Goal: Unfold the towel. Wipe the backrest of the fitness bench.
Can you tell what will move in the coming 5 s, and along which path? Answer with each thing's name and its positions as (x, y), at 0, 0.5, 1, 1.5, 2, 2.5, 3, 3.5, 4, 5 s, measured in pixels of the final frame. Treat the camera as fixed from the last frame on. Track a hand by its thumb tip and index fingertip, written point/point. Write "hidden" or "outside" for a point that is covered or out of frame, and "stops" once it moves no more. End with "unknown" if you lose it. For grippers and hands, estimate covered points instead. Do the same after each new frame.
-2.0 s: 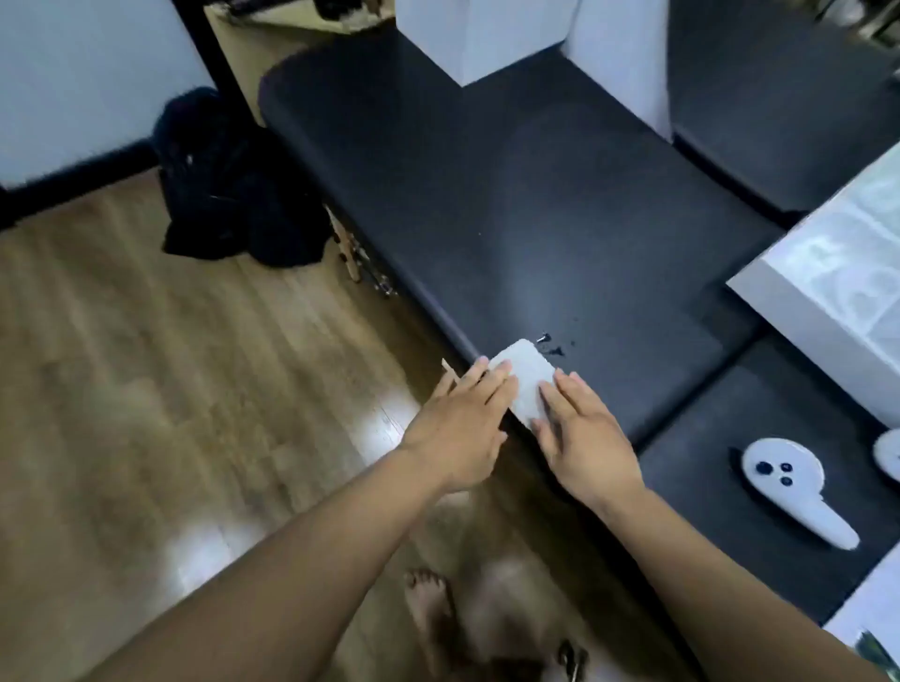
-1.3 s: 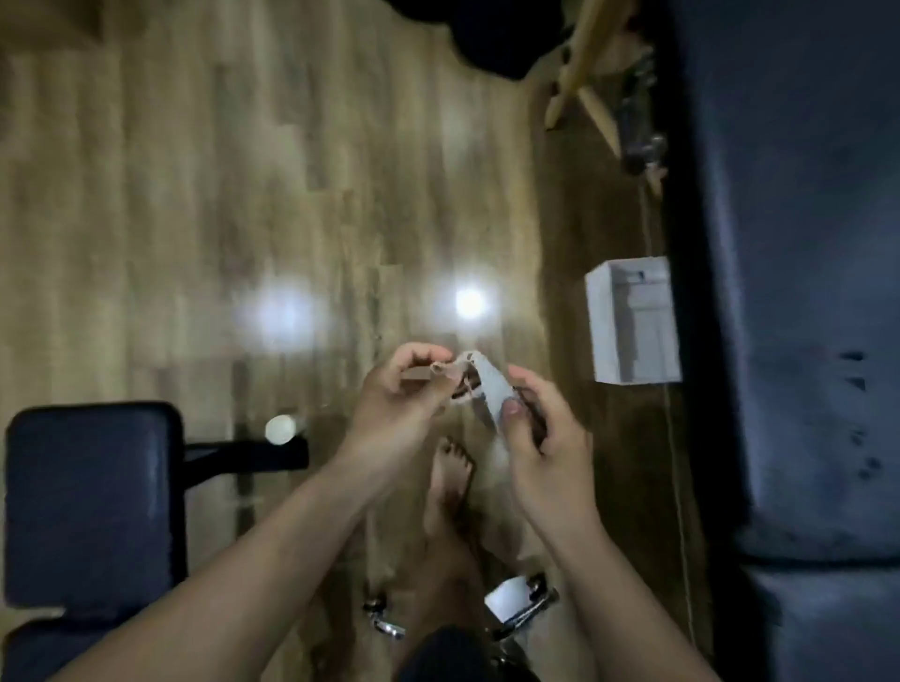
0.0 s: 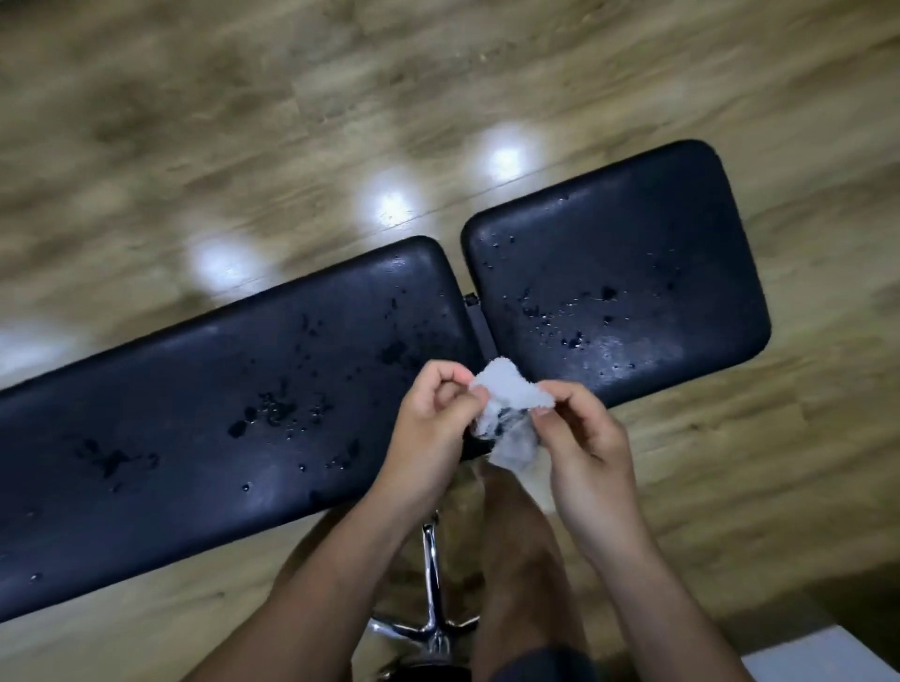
small white towel: (509, 411) (638, 344) (571, 193) (625, 172) (656, 161) (601, 159) (631, 157) (526, 222) (494, 242) (510, 288)
left hand: (482, 398)/(478, 391) (644, 317)/(634, 332) (427, 224)/(419, 221) stops
right hand: (536, 405)/(522, 401) (625, 343)/(620, 323) (587, 204)/(582, 178) (616, 193)/(625, 171) (655, 170)/(665, 172) (599, 157)/(603, 174) (635, 156)/(637, 158) (561, 225)/(553, 218) (502, 268)/(487, 252) (504, 316)/(491, 303)

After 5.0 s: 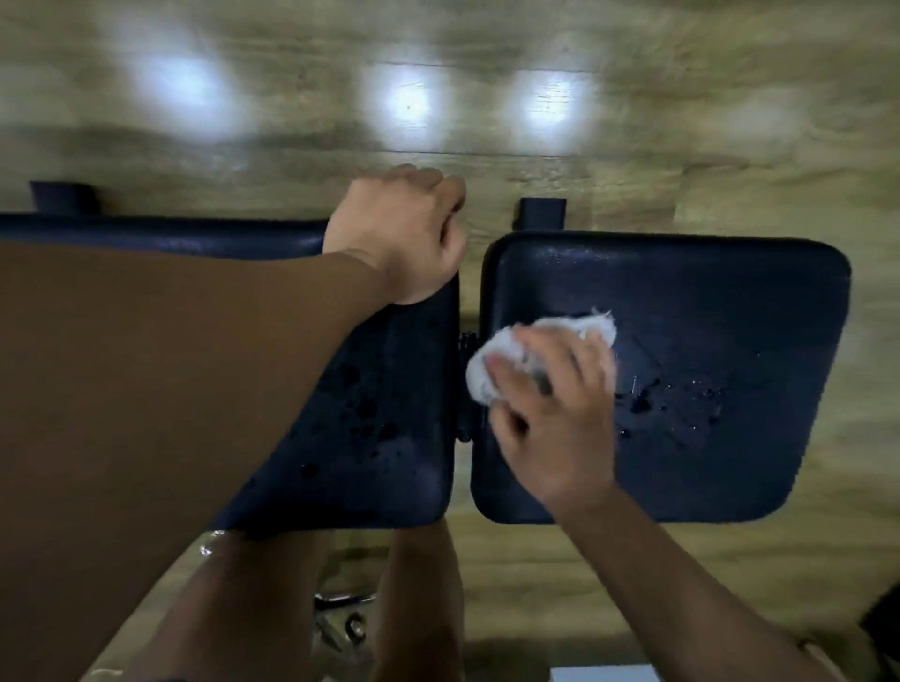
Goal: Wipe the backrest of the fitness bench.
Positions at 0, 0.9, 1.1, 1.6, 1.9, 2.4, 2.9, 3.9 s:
small white towel: (527, 352) (530, 240) (516, 413) (601, 269) (636, 309) (640, 317) (669, 247) (859, 261)
left hand: (451, 212)/(442, 200) (456, 211)/(448, 206) (454, 215)/(446, 212) (453, 219)/(445, 213) (455, 216)/(448, 210) (588, 336)/(635, 278) (553, 382)/(670, 321) (567, 414)/(749, 335)
right hand: (504, 386)/(495, 359) (538, 272)/(542, 257) (534, 407)/(526, 383) (600, 292)/(617, 282) (678, 334)/(692, 321) (644, 354)/(649, 327) (709, 277)/(707, 244) (860, 287)/(852, 285)

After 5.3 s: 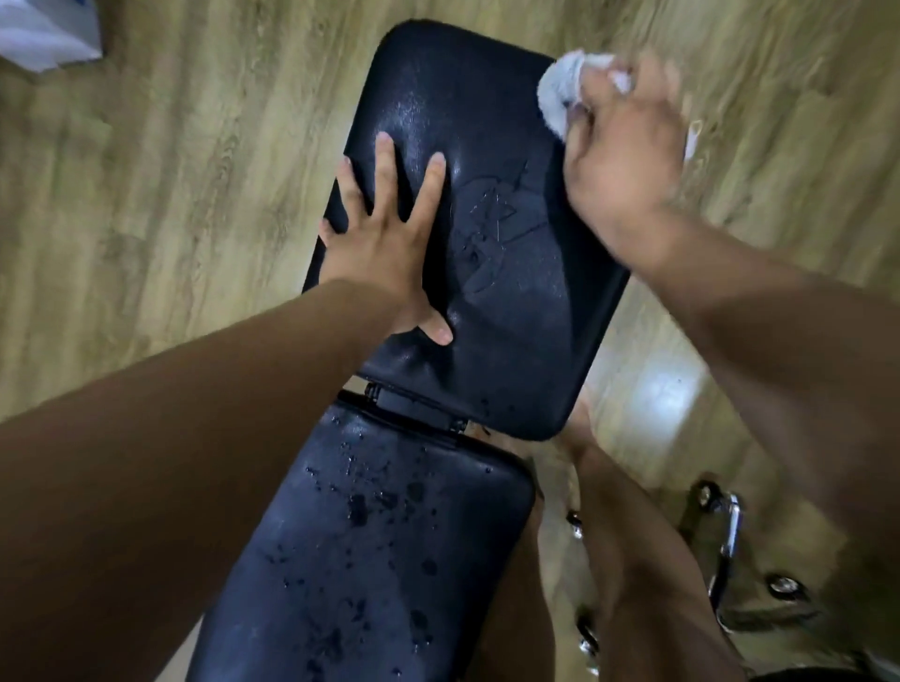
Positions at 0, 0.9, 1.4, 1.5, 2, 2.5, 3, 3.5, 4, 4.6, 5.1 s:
small white towel: (577, 89) (461, 249) (379, 346) (402, 199) (335, 325) (304, 314) (406, 203) (558, 114) (664, 140) (660, 116) (628, 225)
left hand: (451, 341)/(434, 157) (394, 359)/(368, 224) (328, 343)/(327, 285) (343, 355)/(344, 302) (284, 383)/(289, 328) (412, 422)/(404, 356) (359, 351)/(345, 309) (465, 316)/(469, 142) (473, 328)/(552, 159) (465, 335)/(530, 171) (465, 330)/(527, 163)
right hand: (575, 154)/(573, 132) (469, 271)/(452, 251) (395, 366)/(376, 351) (405, 223)/(407, 212) (357, 327)/(337, 316) (313, 339)/(288, 329) (432, 286)/(421, 263) (561, 173)/(560, 151) (668, 186)/(660, 164) (659, 145)/(660, 147) (620, 216)/(613, 249)

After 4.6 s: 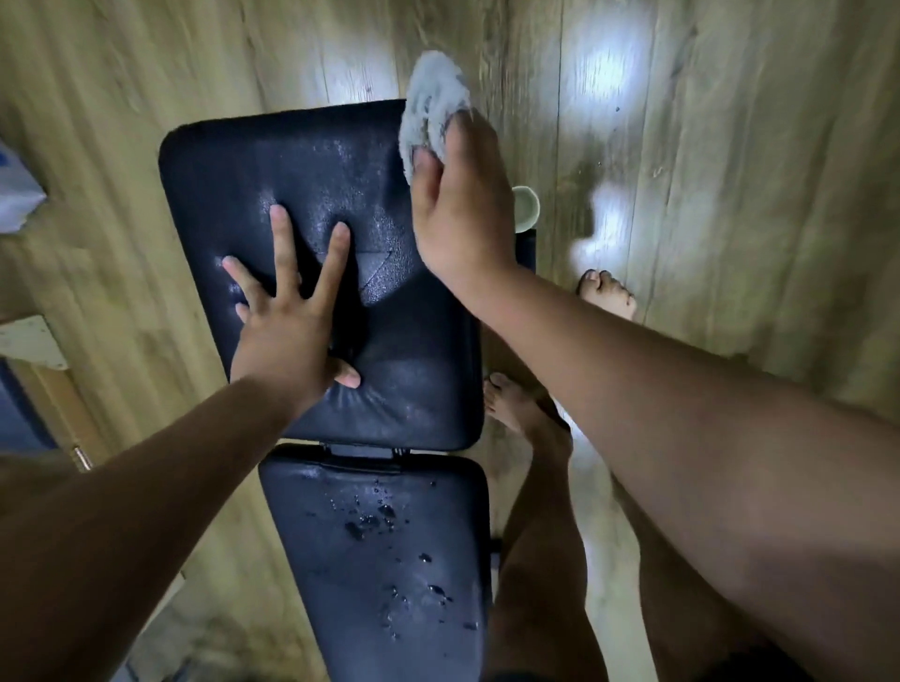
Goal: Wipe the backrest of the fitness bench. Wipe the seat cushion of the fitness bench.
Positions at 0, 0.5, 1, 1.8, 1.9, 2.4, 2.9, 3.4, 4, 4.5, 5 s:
small white towel: (433, 112) (454, 237) (465, 394) (474, 436) (492, 378) (439, 365) (386, 328) (312, 347) (256, 479) (272, 476) (382, 495)
left hand: (362, 386)/(338, 228) (362, 381)/(332, 223) (362, 376)/(332, 219) (349, 393)/(344, 232) (352, 393)/(345, 232) (349, 379)/(324, 226) (354, 380)/(308, 242) (269, 539)/(269, 506) (310, 549)/(284, 514) stops
right hand: (439, 153)/(462, 131) (433, 242)/(457, 260) (452, 377)/(477, 375) (475, 430)/(499, 448) (491, 392)/(506, 406) (461, 402)/(457, 398) (391, 368)/(403, 352) (310, 380)/(318, 336) (260, 488)/(261, 458) (274, 487)/(272, 464) (374, 505)/(387, 493)

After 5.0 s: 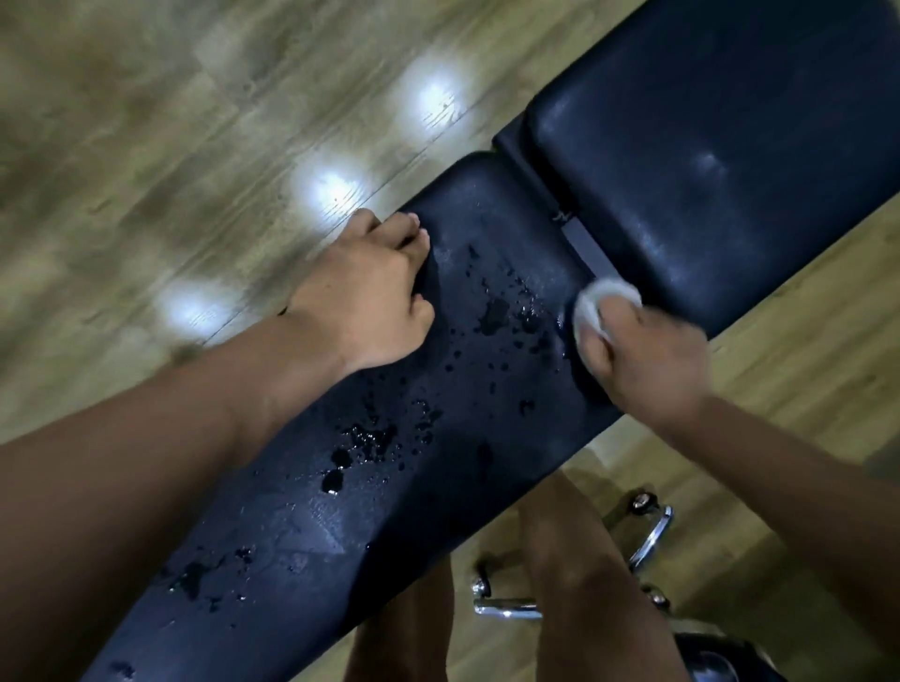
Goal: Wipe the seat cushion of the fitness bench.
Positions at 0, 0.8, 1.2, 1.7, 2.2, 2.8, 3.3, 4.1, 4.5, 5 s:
small white towel: (602, 305) (456, 140) (476, 147) (443, 175) (392, 297) (588, 283) (624, 327) (630, 388) (652, 342) (566, 388)
left hand: (421, 290)/(420, 218) (420, 283)/(423, 222) (357, 312)/(368, 262) (323, 304)/(342, 272) (362, 269)/(382, 230) (484, 286)/(506, 188) (488, 307)/(509, 195) (477, 312)/(513, 215) stops
right hand: (575, 307)/(593, 310) (438, 175)/(442, 162) (478, 157)/(500, 167) (462, 186)/(474, 177) (420, 371)/(381, 347) (593, 344)/(589, 333) (622, 375)/(620, 367) (602, 422)/(610, 418) (639, 355)/(649, 347) (541, 453)/(535, 416)

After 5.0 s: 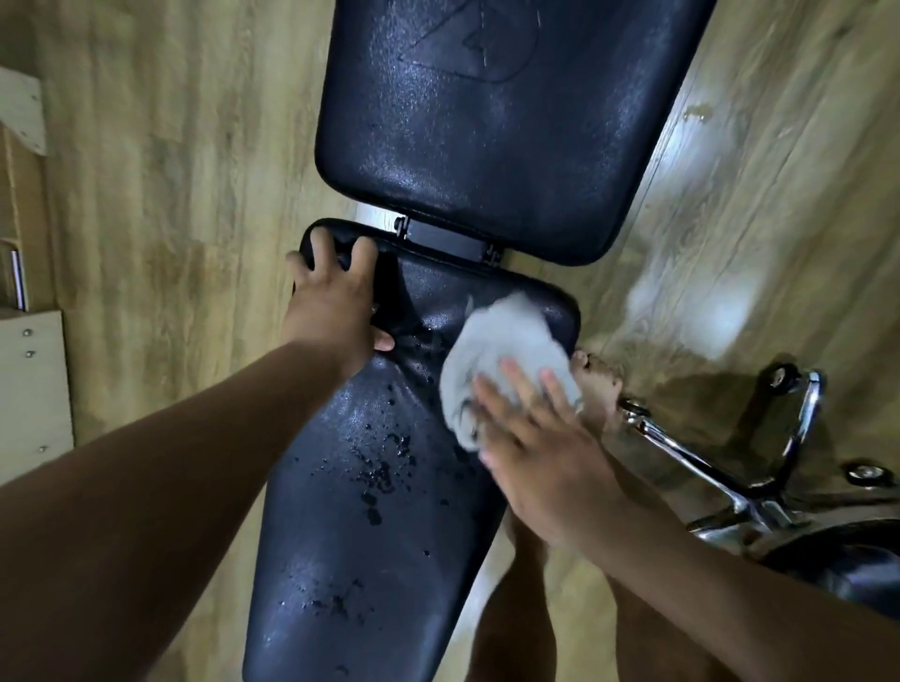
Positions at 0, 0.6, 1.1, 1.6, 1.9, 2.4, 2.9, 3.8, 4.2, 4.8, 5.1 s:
small white towel: (503, 363) (451, 475) (478, 345) (462, 328) (374, 512) (384, 377) (386, 261) (311, 444) (314, 358) (305, 388) (446, 508)
left hand: (388, 343)/(362, 261) (384, 338)/(360, 257) (383, 323)/(361, 248) (369, 313)/(356, 234) (365, 317)/(353, 240) (336, 312)/(347, 262) (289, 450)/(289, 415) (265, 502)/(255, 466) (317, 503)/(300, 464) (348, 531)/(323, 492) (412, 578)/(381, 534)
right hand: (497, 436)/(488, 401) (450, 551)/(440, 521) (444, 374)/(463, 330) (467, 341)/(475, 291) (397, 548)/(365, 528) (376, 454)/(356, 415) (400, 307)/(382, 265) (333, 405)/(305, 397) (372, 438)/(338, 415) (354, 439)/(333, 414) (480, 515)/(446, 534)

